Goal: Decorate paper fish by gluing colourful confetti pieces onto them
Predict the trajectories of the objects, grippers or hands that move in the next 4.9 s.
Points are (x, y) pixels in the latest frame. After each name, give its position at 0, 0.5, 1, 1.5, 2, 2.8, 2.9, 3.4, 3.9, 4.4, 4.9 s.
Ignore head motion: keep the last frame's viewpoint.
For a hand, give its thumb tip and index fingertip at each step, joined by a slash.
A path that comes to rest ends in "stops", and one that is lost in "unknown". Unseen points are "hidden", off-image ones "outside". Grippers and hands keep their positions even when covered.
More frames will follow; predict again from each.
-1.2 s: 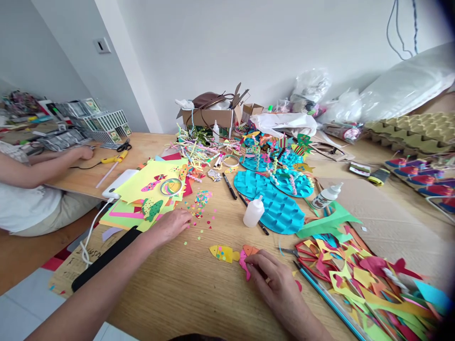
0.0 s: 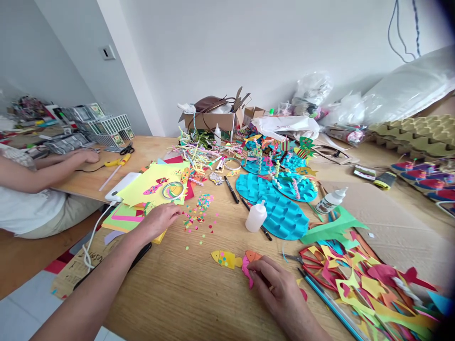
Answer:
small blue confetti dot: hidden hidden hidden hidden hidden (197, 213) (200, 216) (221, 236) (224, 238) (225, 241) (225, 242)
left hand: (177, 214)/(181, 217) (183, 226)/(195, 224) (187, 222)/(194, 222) (198, 217)/(199, 221) (198, 217)/(200, 222) (198, 215)/(197, 219) (201, 219)/(200, 222) (219, 236)/(219, 240) (221, 239)/(220, 244) (223, 242)/(222, 246) (223, 243)/(222, 246)
right hand: (253, 270)/(248, 276) (253, 270)/(248, 277) (253, 270)/(247, 276) (253, 269)/(249, 278) (253, 270)/(249, 278) (251, 271)/(246, 277) (248, 268)/(243, 275) (226, 240)/(224, 244) (228, 241)/(226, 246) (231, 244)/(227, 247) (230, 245)/(226, 248)

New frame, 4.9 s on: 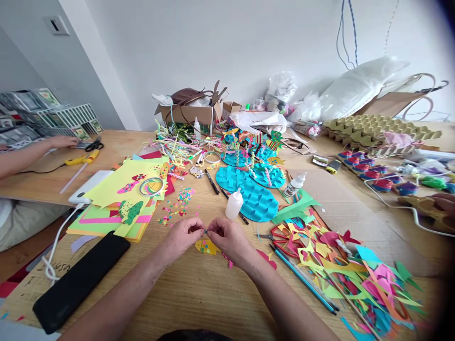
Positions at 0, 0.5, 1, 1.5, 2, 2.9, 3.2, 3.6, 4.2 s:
small blue confetti dot: (206, 231) (207, 233) (210, 241) (209, 242) (208, 242) (208, 240) hidden hidden hidden
left hand: (205, 232)/(203, 235) (203, 234)/(202, 238) (192, 245)/(198, 249) (192, 245)/(198, 249) (193, 244)/(198, 248) (192, 244)/(198, 249) (192, 244)/(198, 249) (192, 243)/(198, 249) (176, 228)/(181, 228)
right hand: (211, 233)/(208, 236) (212, 234)/(209, 238) (216, 239)/(213, 244) (214, 240)/(212, 243) (214, 240)/(212, 243) (212, 239)/(209, 242) (212, 240)/(209, 243) (213, 240)/(209, 243) (214, 260)/(210, 272)

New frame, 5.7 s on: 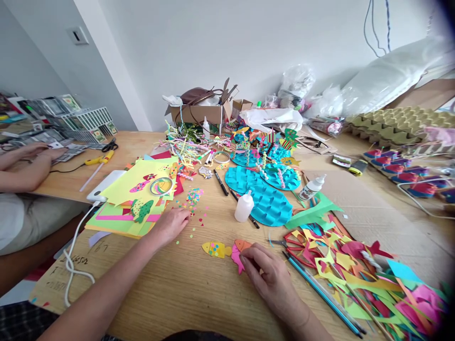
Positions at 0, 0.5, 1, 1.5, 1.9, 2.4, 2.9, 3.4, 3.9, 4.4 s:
small turquoise confetti dot: hidden hidden hidden hidden (198, 236) (215, 240) (216, 241) (217, 243) stops
left hand: (185, 219)/(188, 223) (182, 215)/(183, 219) (185, 239)/(187, 241) (185, 235)/(191, 241) (197, 237)/(195, 240) (216, 242)/(212, 244) (217, 243)/(214, 245) (214, 244)/(215, 247) stops
right hand: (244, 257)/(242, 265) (244, 257)/(241, 265) (242, 256)/(239, 265) (242, 256)/(239, 265) (237, 259)/(234, 265) (221, 244)/(216, 249) (222, 246)/(218, 251) stops

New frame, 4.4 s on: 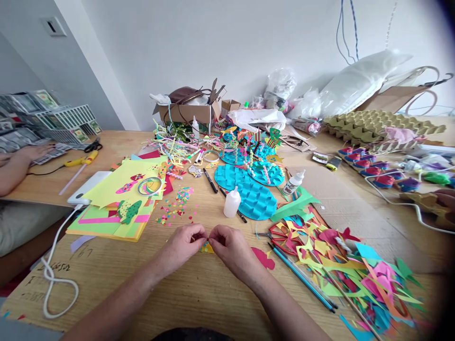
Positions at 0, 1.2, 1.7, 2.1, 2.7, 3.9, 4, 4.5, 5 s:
left hand: (205, 240)/(205, 244) (188, 243)/(194, 247) (187, 242)/(194, 246) (187, 242)/(195, 245) (188, 243)/(195, 245) (187, 243)/(195, 245) (187, 243)/(195, 245) (188, 243)/(195, 245) (157, 221)/(161, 218)
right hand: (213, 241)/(210, 246) (215, 242)/(212, 246) (213, 242)/(212, 246) (213, 241)/(213, 245) (214, 241)/(211, 244) (213, 243)/(208, 246) (213, 243)/(208, 246) (215, 239)/(210, 245) (222, 280)/(224, 294)

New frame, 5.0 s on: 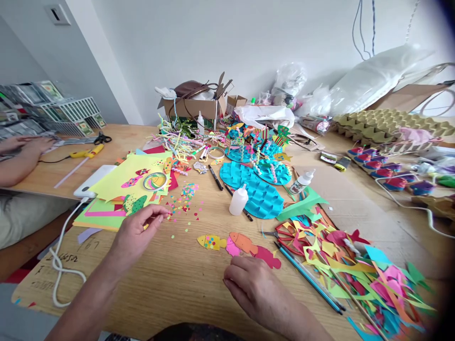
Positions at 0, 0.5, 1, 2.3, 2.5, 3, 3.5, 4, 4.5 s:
left hand: (165, 216)/(168, 214) (165, 215)/(172, 215) (187, 224)/(193, 224) (179, 210)/(182, 212) (172, 208)/(171, 212) (169, 208)/(170, 212) (173, 212)/(176, 215) (168, 205)/(168, 211) (166, 213)/(171, 216)
right hand: (229, 279)/(231, 292) (236, 268)/(231, 277) (239, 265)/(234, 273) (239, 264)/(235, 272) stops

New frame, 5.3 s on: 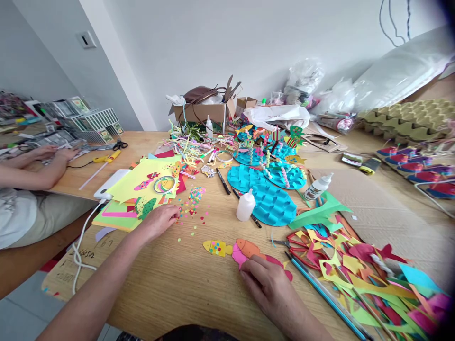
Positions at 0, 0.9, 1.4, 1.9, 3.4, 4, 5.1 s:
small pink confetti dot: hidden hidden hidden hidden hidden (192, 224) (212, 237)
left hand: (175, 217)/(177, 221) (177, 219)/(179, 224) (180, 221)/(182, 227) (179, 220)/(180, 227) (179, 222)/(182, 227) (192, 225)/(189, 230) (211, 237)/(209, 241)
right hand: (245, 270)/(241, 279) (243, 271)/(241, 281) (245, 272)/(241, 280) (245, 272)/(242, 280) (243, 272)/(241, 282) (242, 272)/(240, 281) (216, 239)/(214, 243)

